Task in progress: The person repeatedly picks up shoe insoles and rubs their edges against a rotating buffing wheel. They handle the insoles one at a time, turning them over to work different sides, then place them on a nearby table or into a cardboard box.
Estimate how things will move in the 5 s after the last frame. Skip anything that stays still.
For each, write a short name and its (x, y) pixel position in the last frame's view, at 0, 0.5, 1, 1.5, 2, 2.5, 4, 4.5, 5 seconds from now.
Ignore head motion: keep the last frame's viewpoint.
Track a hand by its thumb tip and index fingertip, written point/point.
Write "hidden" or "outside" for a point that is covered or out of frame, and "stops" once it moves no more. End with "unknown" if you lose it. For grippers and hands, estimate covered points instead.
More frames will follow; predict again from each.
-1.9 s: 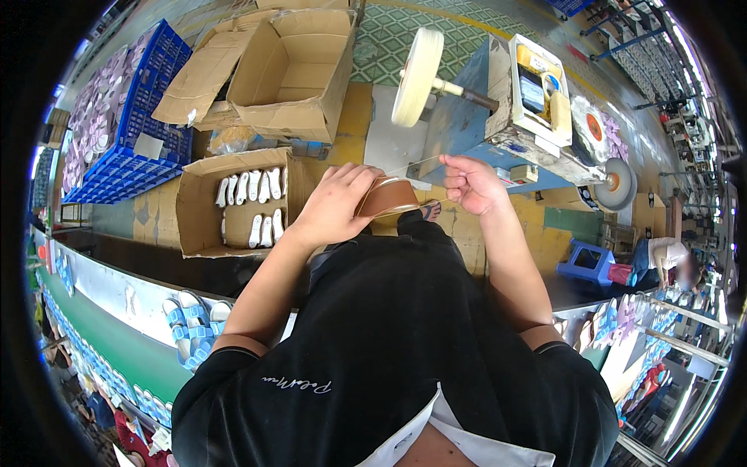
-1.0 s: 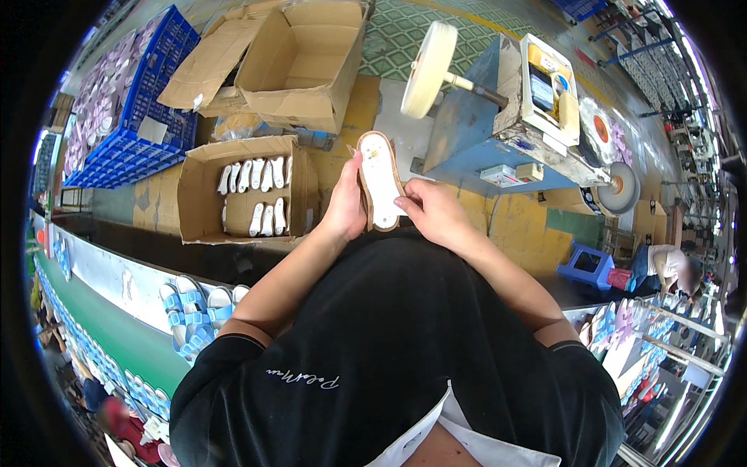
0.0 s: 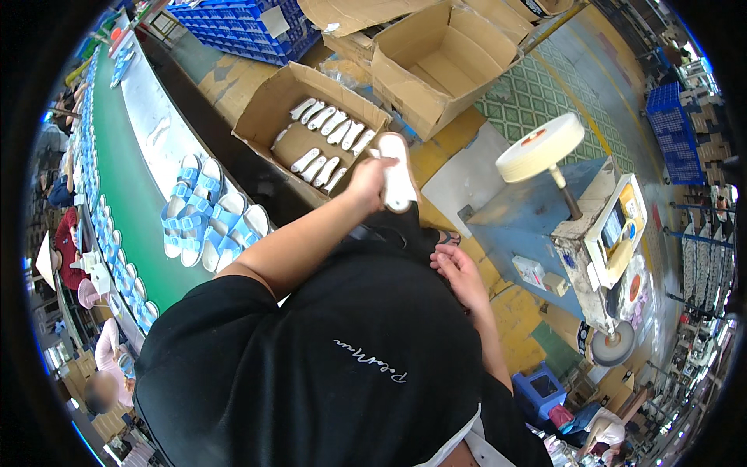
banded pair of brown and white wedge insoles: (396, 173) (306, 136) (316, 150) (350, 156) (350, 156) (351, 162) stops
left hand: (397, 161)/(395, 161) (309, 142)/(299, 140) (314, 150)/(312, 156) (349, 159)/(348, 161) (352, 158)/(349, 162) (352, 165)/(348, 167) (351, 170)/(346, 177) (351, 185)/(351, 183) (355, 194)/(355, 194)
right hand: (441, 254)/(437, 247) (449, 276)/(451, 274) (422, 242)/(420, 248) (424, 245)/(422, 251) (419, 252)/(417, 258) (418, 253)/(417, 259) (415, 250)/(414, 256) (417, 254)/(416, 260) (417, 256)/(416, 262)

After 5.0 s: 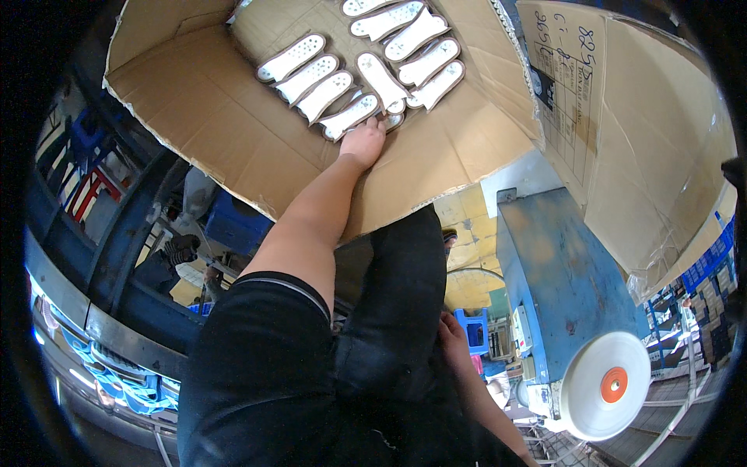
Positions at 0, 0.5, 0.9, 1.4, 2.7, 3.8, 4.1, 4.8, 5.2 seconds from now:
brown and white wedge insole: hidden hidden hidden hidden hidden (393, 418) (394, 411) (392, 405) (372, 381)
brown and white wedge insole: hidden hidden hidden hidden hidden (394, 415) (396, 412) (384, 422) (386, 430)
left hand: (374, 134)/(374, 128) (363, 135)/(363, 137) (371, 123)/(369, 124) (377, 87)/(363, 46) (382, 109)/(353, 72) (455, 340)/(473, 319) (460, 320)/(483, 293) (445, 326)/(466, 302) (435, 340)/(449, 317)
right hand: (433, 319)/(429, 314) (434, 314)/(427, 310) (433, 315)/(426, 311) (432, 314)/(425, 309) (437, 314)/(429, 309) (412, 406)/(415, 404) (382, 410)/(393, 412) (366, 403)/(374, 402) (364, 385)/(376, 377)

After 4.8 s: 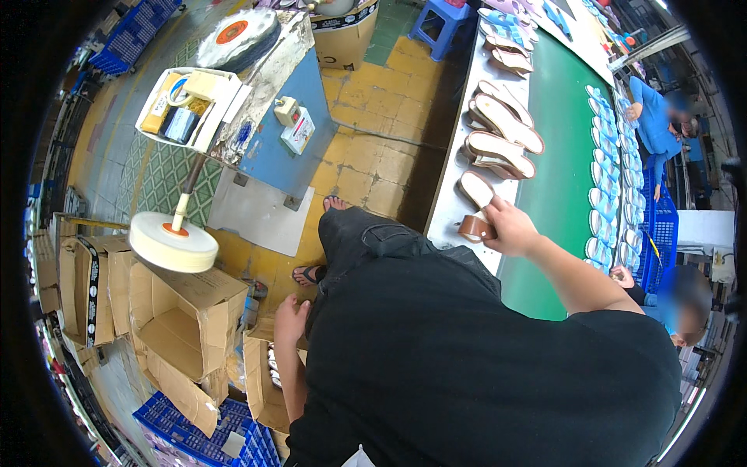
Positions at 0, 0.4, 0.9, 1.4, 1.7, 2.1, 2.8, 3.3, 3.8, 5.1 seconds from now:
brown and white wedge insole: (479, 193) (479, 216) (479, 206) (478, 195) (391, 205) (261, 280) (249, 297) (245, 322) (236, 336) (235, 330)
left hand: (306, 303)/(294, 296) (317, 299)/(307, 295) (320, 295)/(314, 298) (311, 303)/(300, 297) (286, 271)/(302, 257) (235, 279)/(259, 250) (235, 311)/(249, 274) (242, 337)/(236, 304) (249, 353)/(229, 313) (231, 318)/(230, 308)
right hand: (487, 237)/(489, 217) (489, 223)/(483, 202) (479, 208)/(481, 184) (488, 216)/(495, 185) (417, 203)/(391, 177) (294, 267)/(251, 231) (283, 278)/(254, 263) (266, 285)/(242, 284) (261, 312)/(226, 288) (256, 297)/(227, 288)

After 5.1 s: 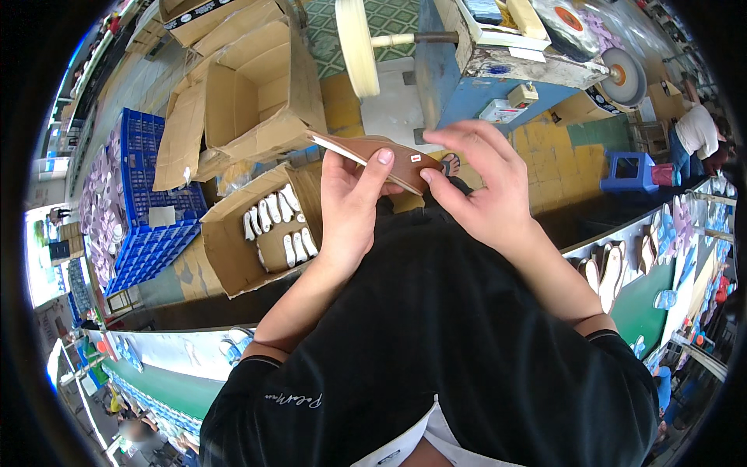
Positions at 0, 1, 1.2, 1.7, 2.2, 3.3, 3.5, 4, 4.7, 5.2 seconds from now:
brown and white wedge insole: (379, 160) (372, 158) (378, 161) (384, 165) (363, 158) (382, 155) (385, 157) (395, 147) (368, 127) (373, 115)
left hand: (378, 148)/(373, 140) (389, 153)/(370, 137) (393, 154)/(380, 141) (399, 157)/(387, 147) (378, 151)/(376, 140) (383, 152)/(385, 139) (384, 154)/(385, 139) (372, 149)/(371, 120) (359, 127)/(354, 123) (360, 111)/(369, 107)
right hand: (432, 166)/(433, 133) (435, 167)/(420, 158) (435, 178)/(423, 171) (433, 181)/(431, 176) (419, 172)/(421, 161) (420, 155)/(428, 122) (412, 173)/(419, 123) (413, 176)/(431, 138) (373, 140)/(378, 132) (359, 120)/(378, 121)

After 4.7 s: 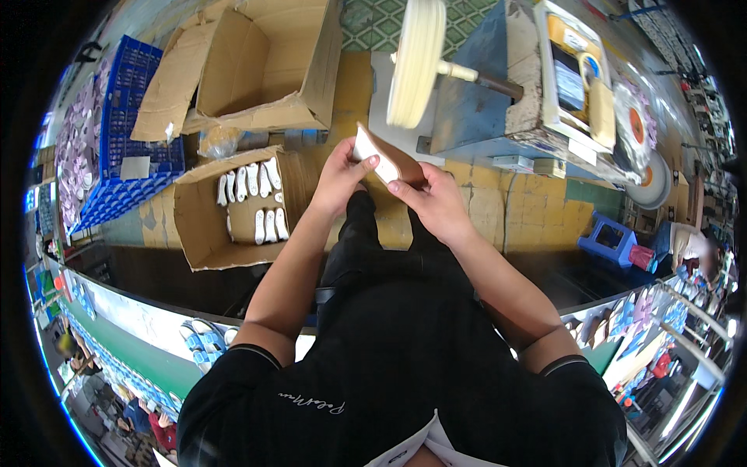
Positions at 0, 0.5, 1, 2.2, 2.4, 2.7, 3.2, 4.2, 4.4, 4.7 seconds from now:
brown and white wedge insole: (388, 160) (395, 143) (399, 142) (396, 221) (402, 233) (398, 232) (398, 216) (396, 143) stops
left hand: (377, 157)/(371, 144) (382, 130)/(391, 124) (382, 129)/(395, 126) (389, 229)/(364, 176) (396, 245)/(359, 198) (394, 243)/(352, 203) (386, 227)/(347, 195) (381, 129)/(388, 122) stops
right hand: (391, 185)/(397, 171) (380, 151)/(400, 155) (384, 148)/(400, 149) (414, 269)/(426, 225) (418, 271)/(430, 226) (423, 263)/(437, 220) (421, 248)/(443, 199) (387, 155)/(403, 153) stops

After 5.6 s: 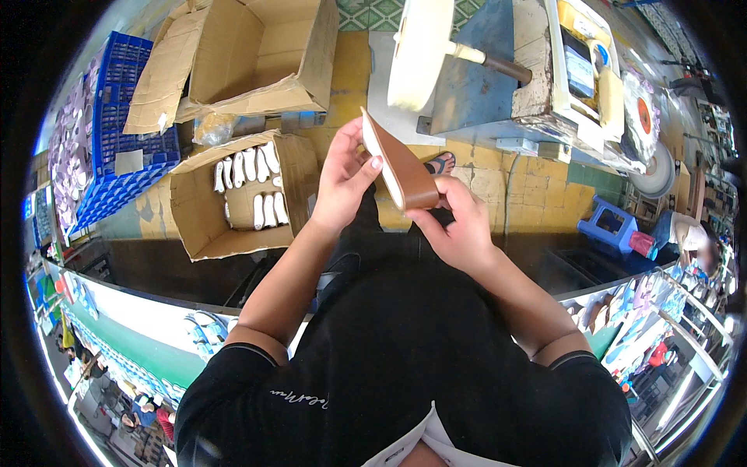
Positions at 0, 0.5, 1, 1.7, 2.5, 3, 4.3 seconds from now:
brown and white wedge insole: (398, 167) (417, 252) (429, 254) (427, 242) (467, 263) (466, 253) (586, 56)
left hand: (383, 156)/(370, 118) (404, 261)/(348, 204) (410, 256)/(352, 209) (399, 226)/(365, 167) (417, 280)/(411, 269) (407, 262)/(382, 209) (425, 232)/(419, 198)
right hand: (406, 211)/(423, 186) (440, 289)/(458, 264) (449, 292)/(472, 247) (446, 283)/(476, 253) (487, 285)/(550, 226) (483, 283)/(541, 229) (572, 64)/(607, 71)

